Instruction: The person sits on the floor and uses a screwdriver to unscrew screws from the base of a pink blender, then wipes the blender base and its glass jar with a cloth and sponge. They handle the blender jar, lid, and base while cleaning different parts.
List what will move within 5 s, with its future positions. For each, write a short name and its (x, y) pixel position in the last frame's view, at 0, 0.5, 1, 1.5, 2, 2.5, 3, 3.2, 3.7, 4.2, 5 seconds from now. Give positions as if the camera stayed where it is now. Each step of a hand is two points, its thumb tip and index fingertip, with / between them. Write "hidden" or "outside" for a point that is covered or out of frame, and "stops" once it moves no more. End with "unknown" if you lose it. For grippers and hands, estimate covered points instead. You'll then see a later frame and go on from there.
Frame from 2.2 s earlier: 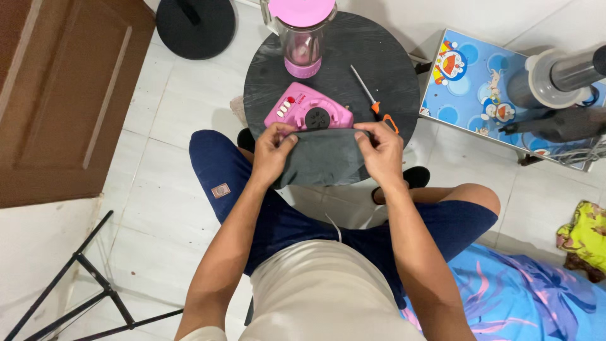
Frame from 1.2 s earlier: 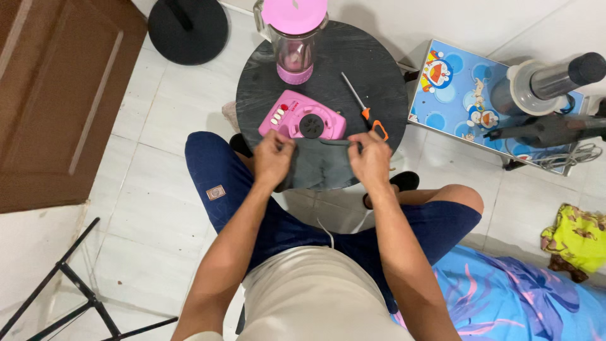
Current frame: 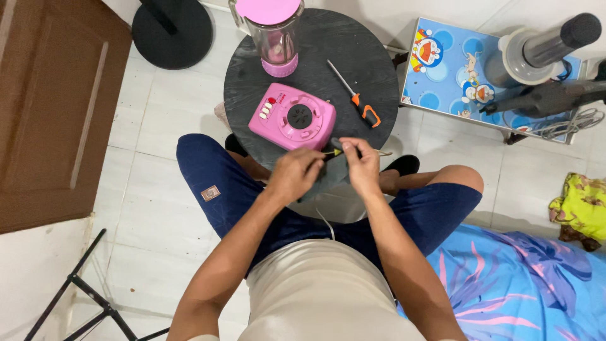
grey and yellow cloth: (329, 169) (319, 168) (324, 166) (326, 159) (325, 168) (327, 169) (339, 158) (327, 169) (330, 164) (340, 156) (338, 169)
left hand: (321, 164)/(322, 155) (310, 146)/(309, 100) (312, 147)/(309, 98) (300, 150)/(308, 98) (308, 148)/(303, 98) (302, 151)/(300, 101) (306, 150)/(299, 101) (304, 151)/(298, 101) (298, 155)/(311, 101) (303, 154)/(303, 102) (318, 141)/(290, 104)
right hand: (341, 142)/(340, 136) (324, 123)/(330, 119) (325, 122)/(336, 122) (321, 112)/(329, 109) (323, 130)/(332, 131) (325, 129)/(334, 128) (324, 115)/(334, 111) (322, 135)/(330, 134) (326, 120)/(335, 117) (322, 110)/(333, 105) (332, 131)/(343, 132)

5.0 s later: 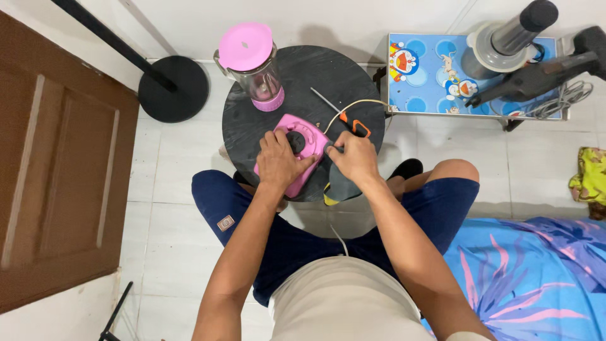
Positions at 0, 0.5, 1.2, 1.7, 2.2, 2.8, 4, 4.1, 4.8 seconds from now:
grey and yellow cloth: (340, 183) (337, 163) (329, 178) (334, 170) (336, 179) (355, 171) (337, 162) (339, 159) (266, 146)
pink blender motor base: (293, 152) (292, 146) (293, 146) (299, 147) (300, 147) (300, 144) (296, 141) stops
left hand: (316, 160)/(284, 131) (301, 162)/(280, 120) (305, 161)/(278, 119) (298, 163)/(284, 122) (295, 161)/(301, 113) (300, 157)/(299, 116) (304, 153)/(290, 109) (307, 153)/(284, 111) (260, 122)/(246, 111)
right hand: (328, 149)/(339, 147) (312, 123)/(315, 115) (308, 154)/(318, 156) (318, 120)/(331, 124) (313, 149)/(328, 153) (314, 158)/(328, 161) (311, 97)/(324, 103) (308, 95)/(323, 97) (294, 141)/(310, 99)

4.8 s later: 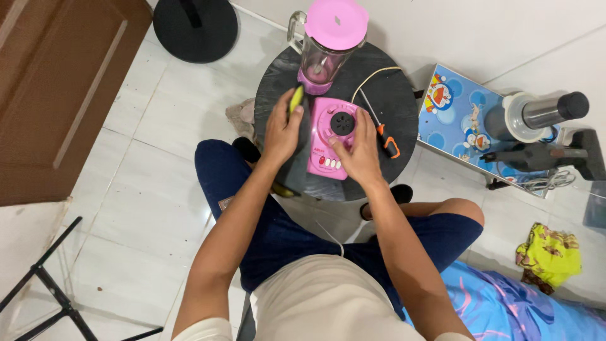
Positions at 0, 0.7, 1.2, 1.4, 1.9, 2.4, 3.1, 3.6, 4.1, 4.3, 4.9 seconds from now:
grey and yellow cloth: (298, 133) (291, 148) (294, 158) (281, 147) (280, 145) (276, 146) (340, 187) (371, 173) stops
left hand: (302, 107)/(291, 90) (319, 101)/(311, 104) (294, 131)/(292, 136) (322, 98)/(314, 97) (322, 98)/(315, 100) (317, 125)/(308, 120) (326, 155)/(325, 135) (332, 149)/(341, 105) (330, 149)/(342, 105) (333, 150)/(342, 104) (325, 149)/(337, 100)
right hand: (329, 139)/(361, 105) (329, 142)/(361, 105) (327, 142)/(361, 103) (326, 142)/(361, 104) (328, 143)/(362, 103) (327, 144)/(361, 104) (355, 157)/(357, 148) (338, 152)/(333, 135) (337, 150)/(329, 136) (340, 152)/(336, 137) (327, 154)/(328, 131)

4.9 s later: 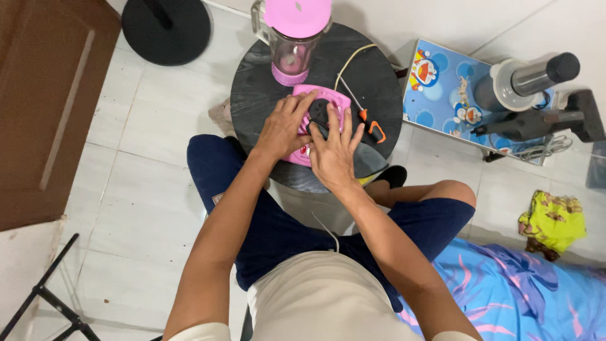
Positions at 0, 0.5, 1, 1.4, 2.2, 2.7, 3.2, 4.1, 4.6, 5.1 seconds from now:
grey and yellow cloth: (362, 159) (367, 161) (366, 158) (364, 162) (371, 151) (362, 145) (371, 158) stops
glass blender jar: (293, 52) (293, 52) (293, 52) (293, 52) (292, 47) (276, 34) (333, 95) (321, 101) (322, 99) (326, 114)
pink blender lid: (297, 13) (297, 13) (297, 13) (297, 13) (301, 6) outside (279, 92) (268, 97) (273, 93) (275, 106)
pink blade collar: (290, 74) (290, 74) (290, 74) (290, 74) (292, 73) (312, 53) (407, 106) (386, 114) (388, 112) (399, 130)
left hand: (310, 141)/(316, 89) (313, 142)/(313, 88) (314, 141)/(312, 88) (315, 140)/(311, 85) (316, 61)/outside (281, 27)/outside (289, 107)/(275, 27) (273, 105)/(265, 46) (275, 100)/(272, 46) (277, 113)/(276, 56)
right hand: (312, 146)/(309, 122) (323, 155)/(321, 132) (329, 143)/(333, 107) (336, 134)/(334, 107) (379, 137)/(376, 127) (370, 142)/(383, 121) (420, 103)/(411, 58) (406, 103)/(390, 74) (412, 118)/(422, 61) (386, 156)/(412, 139)

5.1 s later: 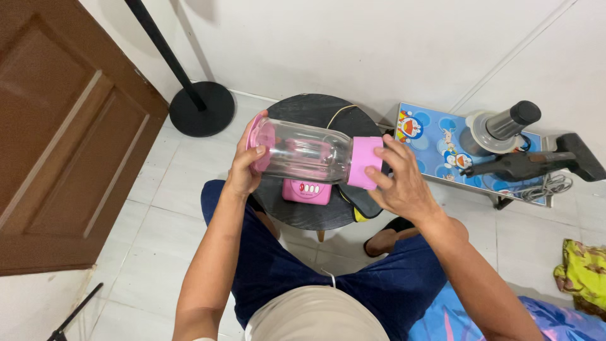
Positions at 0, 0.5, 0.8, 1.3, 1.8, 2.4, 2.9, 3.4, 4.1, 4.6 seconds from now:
glass blender jar: (305, 152) (301, 152) (285, 148) (272, 155) (271, 157) (275, 161) (277, 161) (318, 159) (356, 172) (385, 185)
pink blender lid: (259, 144) (254, 143) (245, 148) (233, 157) (233, 159) (235, 162) (238, 163) (272, 148) (256, 138) (267, 166)
pink blade collar: (365, 162) (358, 162) (355, 161) (363, 146) (353, 137) stops
left hand: (261, 150)/(266, 112) (255, 148)/(261, 114) (239, 139)/(248, 120) (226, 150)/(234, 129) (225, 153)/(233, 134) (229, 159)/(235, 139) (227, 157)/(241, 139) (279, 154)/(277, 120) (274, 140)/(247, 120) (282, 152)/(255, 136)
right hand: (360, 186)/(370, 164) (363, 189)/(366, 145) (367, 186)/(358, 149) (357, 168)/(374, 118) (338, 151)/(369, 118) (347, 146)/(374, 110) (353, 150)/(378, 117) (344, 182)/(350, 141) (408, 173)/(375, 168) (402, 173)/(370, 162)

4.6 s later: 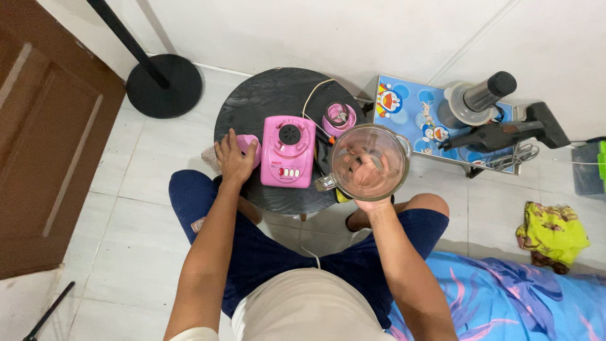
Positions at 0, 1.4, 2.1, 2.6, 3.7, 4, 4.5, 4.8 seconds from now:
grey and yellow cloth: (339, 192) (377, 142) (334, 178) (352, 139) (362, 151) (343, 150) (309, 117) (327, 100)
glass blender jar: (368, 163) (282, 151) (325, 119) (371, 139) (366, 143) (357, 143) (331, 123) (332, 123)
left hand: (261, 134)/(229, 118) (254, 144)/(294, 150) (283, 120)/(295, 137) (332, 121)/(329, 124) (327, 127)/(324, 132) (305, 122)/(316, 131) (276, 103)/(302, 116) (275, 108)/(298, 116)
right hand: (386, 150)/(353, 141) (404, 127)/(402, 116) (340, 183)/(311, 146) (349, 116)/(355, 96) (375, 134)/(362, 110) (354, 127)/(342, 114) (317, 106)/(308, 89) (314, 120)/(305, 89)

